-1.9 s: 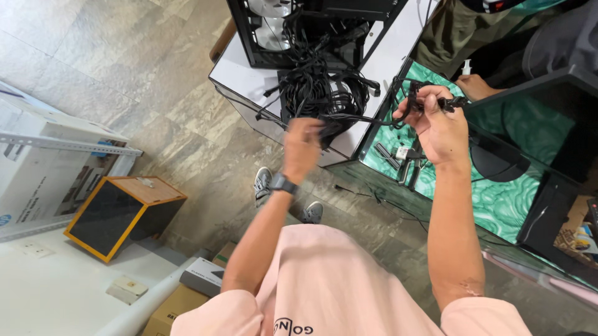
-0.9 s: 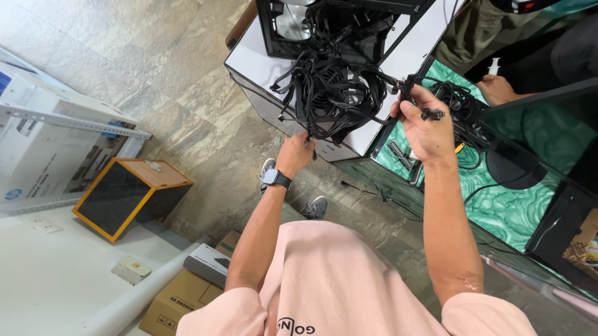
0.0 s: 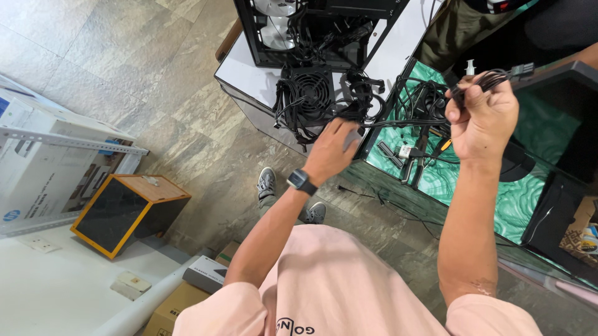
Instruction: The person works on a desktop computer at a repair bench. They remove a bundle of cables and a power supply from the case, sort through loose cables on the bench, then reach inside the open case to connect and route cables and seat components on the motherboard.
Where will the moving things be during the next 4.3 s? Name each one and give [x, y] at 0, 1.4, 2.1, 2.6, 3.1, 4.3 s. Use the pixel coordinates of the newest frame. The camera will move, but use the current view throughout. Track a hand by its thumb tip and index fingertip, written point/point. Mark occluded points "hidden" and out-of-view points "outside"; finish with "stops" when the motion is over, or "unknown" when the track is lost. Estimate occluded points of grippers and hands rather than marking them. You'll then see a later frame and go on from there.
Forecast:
black computer case: [316, 24] [316, 24] [316, 24] [316, 24] [316, 24] outside
bundle of black power cables: [462, 93] [414, 98] [372, 104] [345, 80] [350, 68] [391, 80]
left hand: [356, 142]/[356, 127] [352, 140]/[359, 144] [363, 119]/[362, 109] [339, 79]/[334, 68] [336, 55]/[345, 53] outside
right hand: [473, 85]/[478, 81] [415, 101]/[413, 87] [379, 88]/[373, 94] [347, 84]/[344, 90] [347, 80]/[347, 74] [385, 67]/[384, 66]

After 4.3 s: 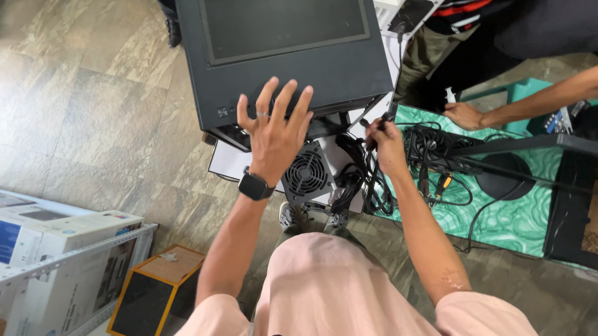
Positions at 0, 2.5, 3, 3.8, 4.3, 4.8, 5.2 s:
black computer case: [288, 61] hidden hidden [279, 31] stops
bundle of black power cables: [378, 138] [356, 142] [354, 136] [355, 137] [345, 150] [341, 148] [348, 145]
right hand: [369, 127]/[368, 126] [334, 110]/[335, 107] [336, 97]/[331, 94] [326, 114]/[334, 106] [327, 118]/[336, 106] [331, 110]/[332, 100] [319, 115]/[332, 104]

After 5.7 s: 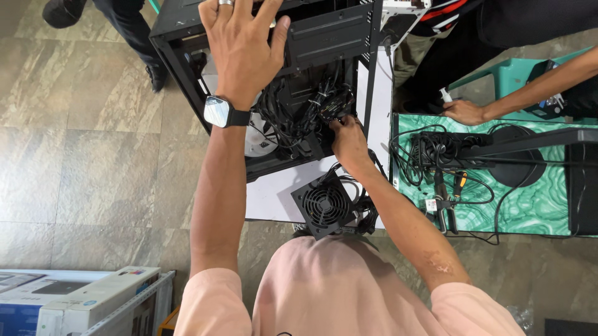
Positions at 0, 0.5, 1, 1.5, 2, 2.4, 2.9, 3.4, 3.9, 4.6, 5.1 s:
black computer case: [276, 71] [275, 71] [274, 70] [276, 66] [281, 72] [280, 70] [281, 67] [279, 74] [280, 71] [278, 71] [286, 76]
bundle of black power cables: [363, 168] [357, 171] [367, 164] [366, 163] [368, 167] [368, 165] [368, 167] [367, 168] [356, 174] [354, 174] [368, 196]
left hand: [280, 18]/outside [280, 17]/outside [281, 17]/outside [288, 29]/outside [312, 68]/[289, 18] [298, 32]/[292, 18] [301, 34]/[294, 17] [291, 21]/[290, 8] [291, 14]/outside [291, 15]/outside [297, 35]/[292, 21]
right hand: [342, 135]/[332, 123] [328, 137]/[339, 123] [329, 141]/[340, 123] [335, 134]/[336, 130] [336, 134]/[340, 132] [346, 129]/[344, 124] [335, 141]/[341, 130] [337, 143]/[335, 127] [345, 134]/[347, 121] [346, 134]/[342, 123] [371, 115]/[370, 104]

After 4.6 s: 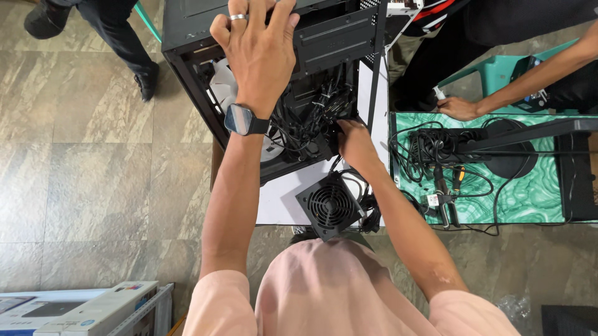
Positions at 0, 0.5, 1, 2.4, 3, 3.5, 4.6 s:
black computer case: [280, 71] [290, 76] [302, 102] [303, 88] [300, 94] [320, 111] [329, 108]
black power supply unit: [330, 205] [330, 205] [330, 205] [330, 205] [330, 205] [330, 205] [363, 209]
bundle of black power cables: [355, 172] [373, 194] stops
left hand: [292, 15]/outside [300, 34]/[294, 21] [321, 103]/[318, 91] [205, 64]/[197, 47] [199, 89]/[204, 73] [228, 115]/[240, 99] [263, 91]/[274, 80]
right hand: [344, 133]/[340, 123] [370, 113]/[367, 102] [400, 88]/[377, 98] [262, 180]/[326, 145] [309, 176]/[365, 132] [346, 171]/[376, 158] [377, 219]/[383, 221]

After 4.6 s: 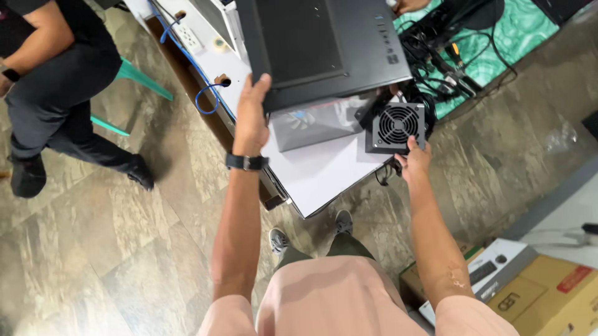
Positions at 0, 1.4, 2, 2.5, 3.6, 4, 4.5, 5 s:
black computer case: [322, 56] [329, 101] stops
left hand: [264, 77]/[263, 67] [260, 168]/[267, 166] [263, 141]/[268, 127] [292, 96]/[292, 83] [298, 92]/[298, 85] [295, 80]/[296, 72] [280, 96]/[281, 84] [295, 89]/[298, 73]
right hand: [411, 128]/[416, 128] [314, 189]/[316, 186] [268, 163]/[271, 152] [278, 130]/[280, 114] [282, 131]/[280, 123] [283, 135]/[282, 126] stops

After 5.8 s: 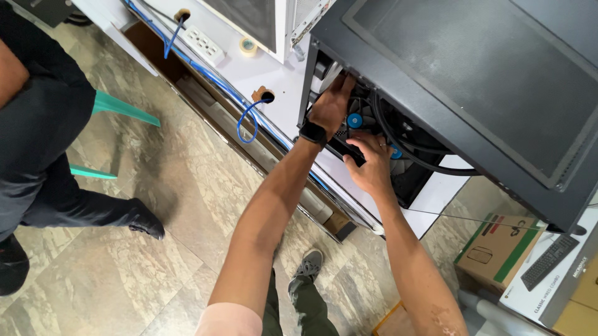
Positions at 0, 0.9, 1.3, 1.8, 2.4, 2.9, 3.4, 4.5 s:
left hand: [342, 96]/[353, 72] [340, 91]/[344, 74] [341, 102]/[343, 91] [339, 103]/[339, 77] [341, 95]/[336, 81] [341, 98]/[338, 87] [341, 97]/[338, 86] [343, 97]/[335, 82]
right hand: [345, 157]/[347, 142] [345, 151]/[348, 136] [346, 149]/[347, 136] stops

